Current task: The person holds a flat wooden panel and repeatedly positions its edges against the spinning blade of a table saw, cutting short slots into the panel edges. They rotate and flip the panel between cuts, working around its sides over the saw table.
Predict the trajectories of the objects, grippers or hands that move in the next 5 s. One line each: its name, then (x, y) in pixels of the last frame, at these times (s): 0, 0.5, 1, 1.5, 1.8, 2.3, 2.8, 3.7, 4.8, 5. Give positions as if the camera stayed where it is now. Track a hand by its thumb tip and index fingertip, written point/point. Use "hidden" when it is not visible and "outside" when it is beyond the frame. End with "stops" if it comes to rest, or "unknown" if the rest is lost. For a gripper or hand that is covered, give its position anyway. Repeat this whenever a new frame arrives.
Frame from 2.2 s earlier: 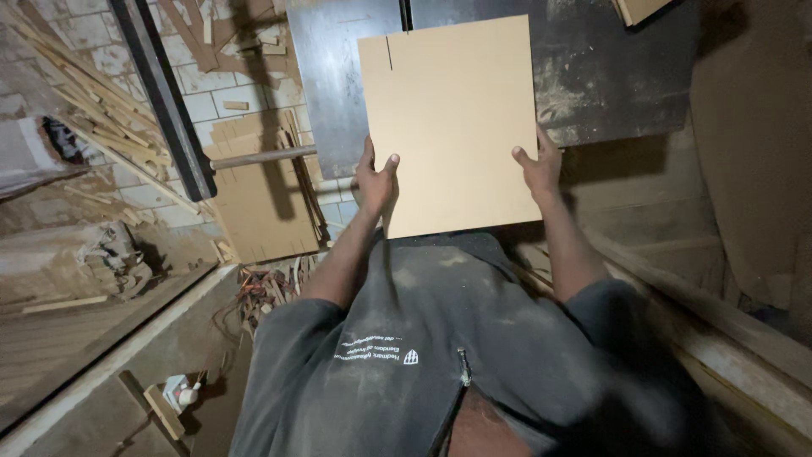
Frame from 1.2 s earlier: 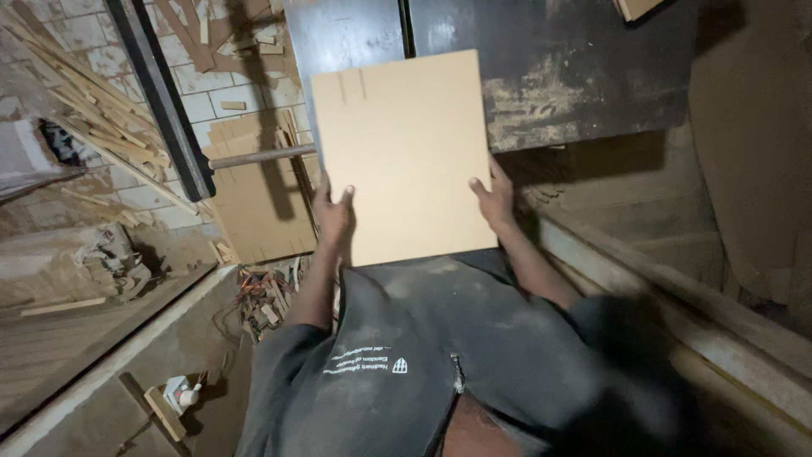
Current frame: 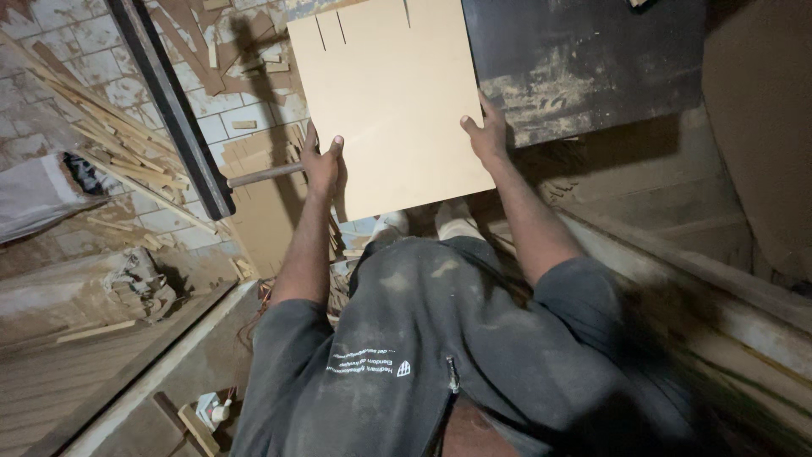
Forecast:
slotted tan wooden panel: (393, 102) (388, 161) (388, 145) (383, 102) (388, 154) (398, 158) (380, 196) (478, 163) (487, 95) (486, 80)
left hand: (346, 128)/(317, 99) (342, 190)/(316, 164) (339, 174)/(312, 151) (329, 138)/(303, 110) (337, 185)/(311, 160) (345, 199)/(320, 166) (333, 214)/(316, 207) (419, 193)/(401, 165) (429, 132)/(409, 103) (428, 118)/(405, 86)
right hand: (452, 106)/(471, 69) (453, 168)/(466, 134) (452, 153)/(466, 119) (448, 116)/(466, 78) (452, 165)/(470, 135) (374, 170)/(332, 135) (405, 162)/(406, 155) (541, 170)/(556, 145) (550, 99)/(568, 64) (545, 84)/(566, 47)

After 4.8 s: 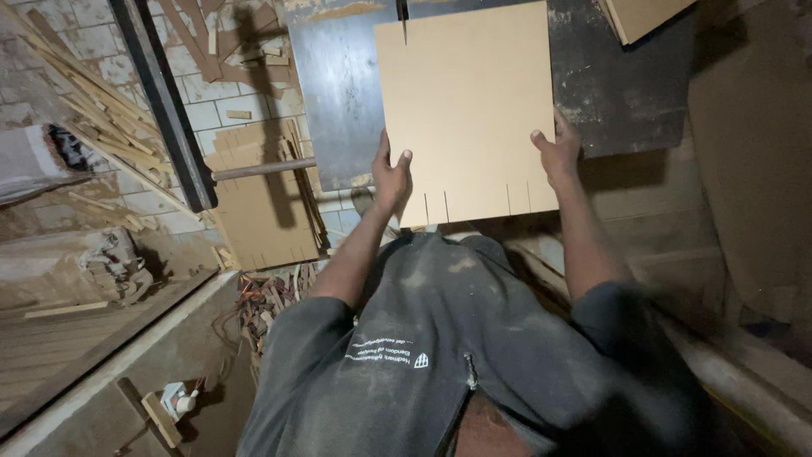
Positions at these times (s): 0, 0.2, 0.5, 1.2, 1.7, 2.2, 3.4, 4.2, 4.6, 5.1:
slotted tan wooden panel: (469, 117) (470, 102) (471, 126) (449, 145) (445, 108) (420, 171) (385, 116) (376, 163) (371, 142) (370, 133)
left hand: (412, 146)/(395, 117) (411, 133)/(392, 101) (411, 156)/(392, 129) (394, 177)/(377, 150) (391, 137)/(369, 107) (364, 205)/(346, 182) (334, 151)/(309, 122) (324, 196)/(302, 170) (317, 173)/(297, 146) (315, 166)/(292, 139)
right hand: (529, 126)/(549, 94) (525, 111)/(547, 78) (527, 139)/(550, 109) (510, 154)/(527, 125) (505, 118)/(525, 85) (479, 184)/(493, 155) (447, 127)/(464, 95) (437, 171)/(451, 142) (432, 147)/(447, 116) (431, 139)/(447, 107)

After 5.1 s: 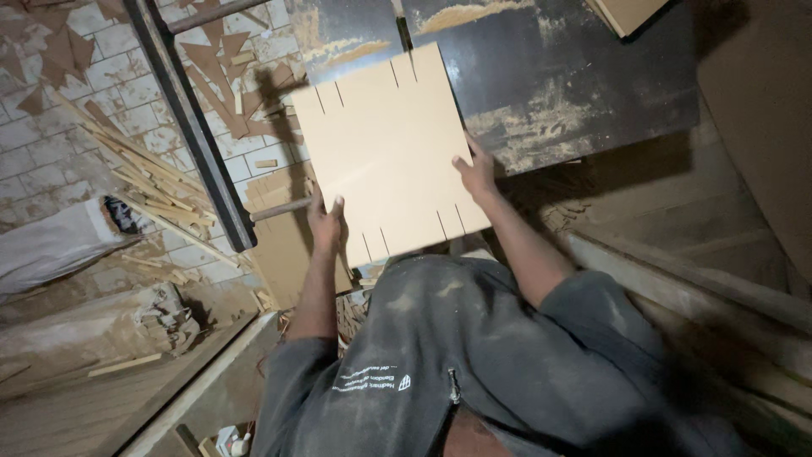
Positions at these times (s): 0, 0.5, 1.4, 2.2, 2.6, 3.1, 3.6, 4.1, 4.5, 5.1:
slotted tan wooden panel: (391, 156) (412, 149) (414, 168) (418, 166) (433, 148) (489, 181) (501, 148) (497, 125) (499, 158) (466, 148)
left hand: (343, 194)/(320, 173) (405, 226)/(391, 208) (328, 169)/(297, 151) (330, 174)/(293, 159) (340, 189)/(303, 159) (422, 202)/(403, 177) (437, 175)/(408, 152) (433, 154)/(408, 126) (432, 186)/(405, 162) (403, 177)/(378, 152)
right hand: (449, 154)/(461, 122) (470, 146)/(468, 104) (519, 159)/(511, 130) (483, 153)/(506, 124) (508, 153)/(530, 126) (554, 169)/(569, 145) (567, 130)/(578, 105) (564, 108)/(578, 83) (561, 141)/(577, 115) (535, 132)/(550, 104)

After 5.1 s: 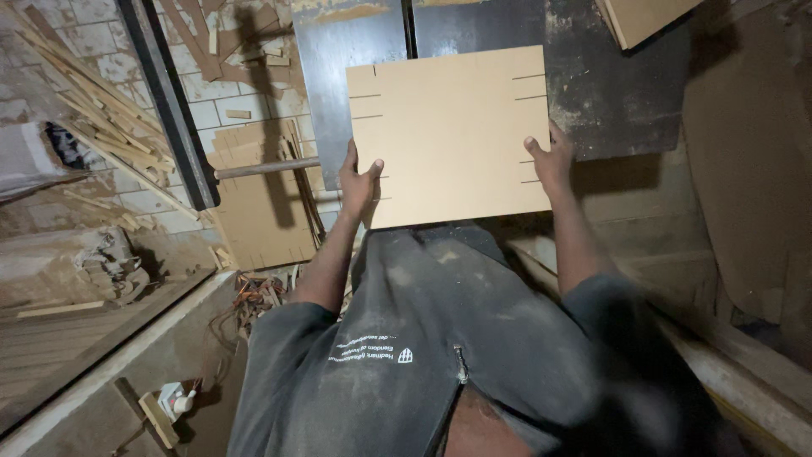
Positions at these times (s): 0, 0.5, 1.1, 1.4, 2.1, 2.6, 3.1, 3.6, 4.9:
slotted tan wooden panel: (452, 137) (452, 123) (394, 152) (392, 134) (364, 164) (358, 144) (355, 159) (327, 182) (487, 113)
left hand: (383, 156)/(361, 126) (382, 144)/(359, 112) (325, 172)/(303, 143) (322, 156)/(295, 125) (300, 187)/(274, 158) (288, 167)/(264, 135) (282, 182)/(257, 151) (283, 193)/(278, 151) (361, 127)/(347, 84)
right hand: (521, 132)/(541, 106) (521, 118)/(539, 93) (468, 147)/(479, 120) (463, 128)/(476, 100) (443, 156)/(456, 131) (433, 136)/(447, 108) (431, 158)/(444, 133) (326, 171)/(301, 142) (579, 95)/(584, 61)

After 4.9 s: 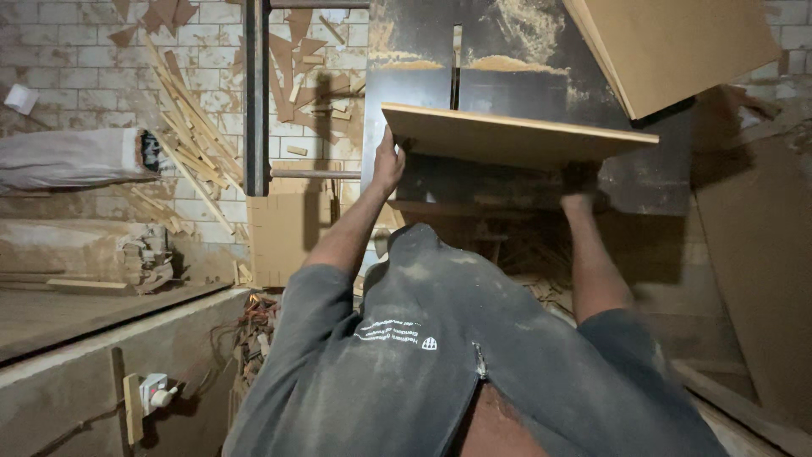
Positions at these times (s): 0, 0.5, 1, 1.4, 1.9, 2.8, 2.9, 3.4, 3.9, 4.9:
slotted tan wooden panel: (507, 140) (492, 196) (508, 204) (513, 202) (509, 212) (477, 177) (477, 192) (427, 204) (429, 182) (395, 198)
left hand: (404, 137)/(400, 100) (426, 172)/(413, 144) (445, 166)/(436, 141) (447, 158)/(436, 133) (442, 164)/(430, 142) (417, 137)/(406, 114) (414, 151)/(405, 127) (369, 166)/(360, 143) (365, 143)/(358, 117) (334, 159)/(324, 136)
right hand: (585, 135)/(591, 112) (563, 185)/(586, 166) (571, 182)/(592, 168) (573, 172)/(594, 154) (566, 186)/(586, 169) (538, 153)/(560, 134) (536, 168)/(556, 149) (495, 182)/(509, 160) (490, 158)/(508, 138) (463, 171)/(476, 151)

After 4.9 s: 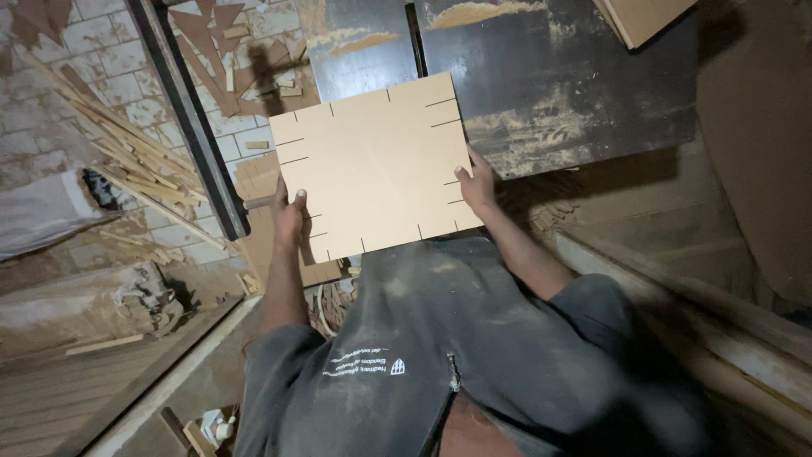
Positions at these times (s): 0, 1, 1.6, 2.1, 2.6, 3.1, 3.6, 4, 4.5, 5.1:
slotted tan wooden panel: (376, 169) (344, 256) (296, 270) (273, 236) stops
plain tan wooden panels: (644, 16) (644, 16) (644, 16) (644, 16) (644, 16) outside outside (609, 94) (530, 152) (449, 178)
left hand: (307, 184)/(286, 158) (296, 344)/(289, 344) (284, 384)/(280, 397) (322, 331)/(324, 337) (324, 263)/(319, 258) (408, 269)/(397, 265) (398, 235)/(389, 226) (519, 143)/(518, 136) (487, 184)/(487, 175) (367, 180)/(352, 156)
right hand: (453, 160)/(461, 131) (378, 229)/(362, 215) (257, 266)/(240, 256) (390, 230)/(389, 216) (565, 104)/(576, 109) (619, 11)/outside (608, 61)/(617, 51) (547, 198)/(554, 192) (506, 239)/(531, 238) (499, 139)/(527, 118)

